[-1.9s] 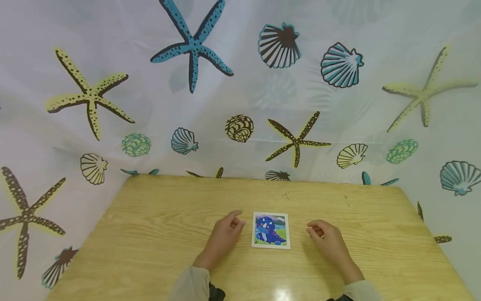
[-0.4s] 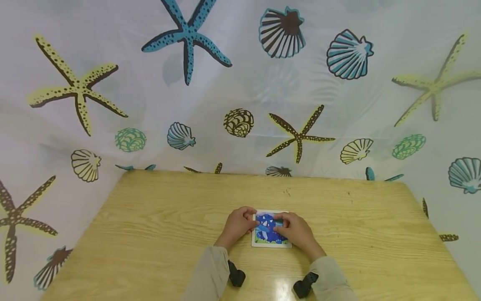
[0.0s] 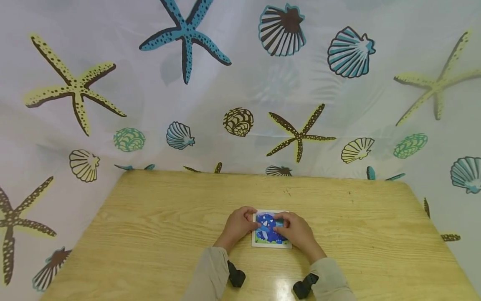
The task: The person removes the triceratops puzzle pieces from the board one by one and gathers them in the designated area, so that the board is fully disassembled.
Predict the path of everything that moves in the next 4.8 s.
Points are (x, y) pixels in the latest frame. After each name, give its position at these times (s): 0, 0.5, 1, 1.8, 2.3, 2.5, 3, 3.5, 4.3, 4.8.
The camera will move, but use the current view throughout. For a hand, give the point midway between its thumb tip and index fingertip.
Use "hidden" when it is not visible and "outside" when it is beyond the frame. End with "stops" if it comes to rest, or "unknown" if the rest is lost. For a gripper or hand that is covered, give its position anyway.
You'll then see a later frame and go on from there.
blue and purple corner puzzle piece: (261, 218) (261, 218) (261, 218) (261, 217) (254, 216) (246, 217) (225, 217) (213, 217) (216, 219) (217, 220)
left hand: (244, 211) (245, 211) (245, 210) (244, 206) (236, 205) (230, 206) (210, 207) (201, 208) (202, 209) (207, 209)

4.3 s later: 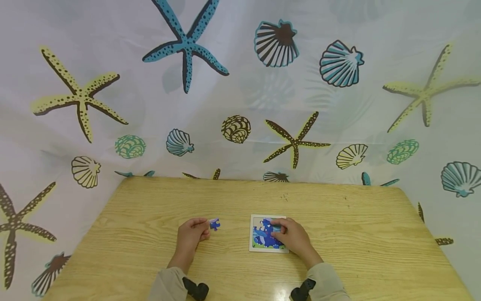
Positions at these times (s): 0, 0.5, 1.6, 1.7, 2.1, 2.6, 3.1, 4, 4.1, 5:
left hand: (200, 215) (205, 214) (249, 215) (250, 216) (250, 217) (249, 217) (249, 217) (248, 216) (247, 215) (244, 214)

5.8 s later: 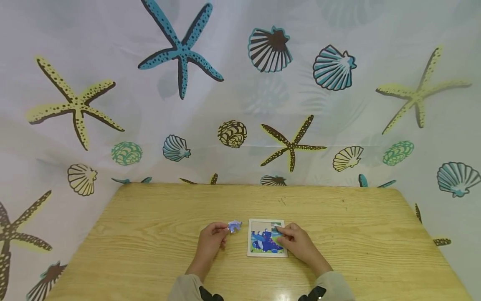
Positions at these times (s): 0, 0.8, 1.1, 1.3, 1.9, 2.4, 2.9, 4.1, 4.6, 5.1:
gray-green mountain corner puzzle piece: (276, 227) (276, 227) (276, 227) (276, 227) (276, 227) (276, 227) (276, 227) (277, 228) (268, 228) (218, 228)
left hand: (217, 220) (215, 220) (213, 218) (213, 218) (232, 218) (256, 219) (259, 223) (260, 223) (251, 219) (205, 221)

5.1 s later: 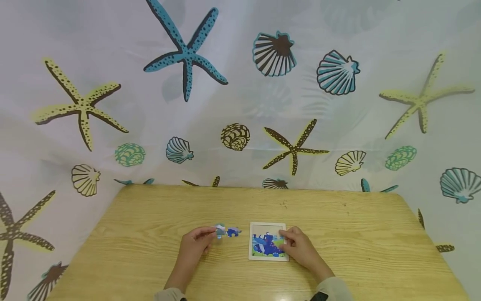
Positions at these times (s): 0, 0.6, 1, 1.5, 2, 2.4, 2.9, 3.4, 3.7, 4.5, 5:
gray-green mountain corner puzzle piece: (220, 231) (209, 249) stops
left hand: (207, 224) (197, 239) (197, 239) (197, 238) (207, 233) (234, 229) (244, 229) stops

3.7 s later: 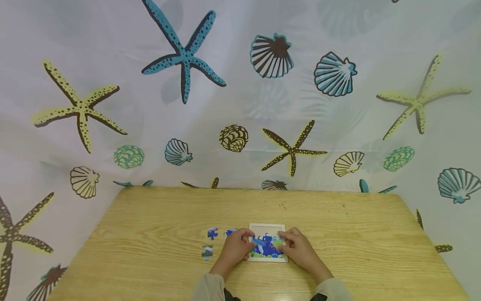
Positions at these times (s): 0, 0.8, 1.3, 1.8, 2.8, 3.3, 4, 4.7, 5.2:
light blue edge puzzle piece: (258, 242) (258, 242) (258, 241) (258, 243) (224, 249) stops
left hand: (242, 231) (242, 230) (242, 231) (240, 228) (211, 234) (211, 233) (231, 234) (244, 232) (244, 232)

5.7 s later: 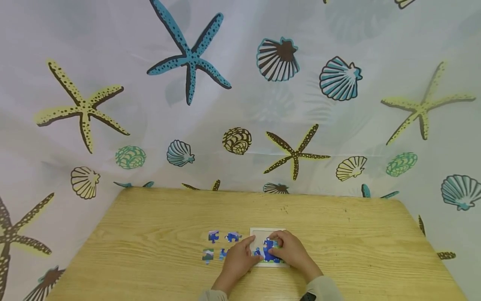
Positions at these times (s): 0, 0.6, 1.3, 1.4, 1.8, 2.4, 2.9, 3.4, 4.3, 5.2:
dark blue puzzle piece with tabs: (268, 244) (269, 242) (274, 242) (278, 242) (297, 242) (303, 244) stops
right hand: (254, 235) (255, 236) (261, 229) (264, 228) (280, 227) (288, 230) (288, 229) (288, 228) (266, 234) (265, 235)

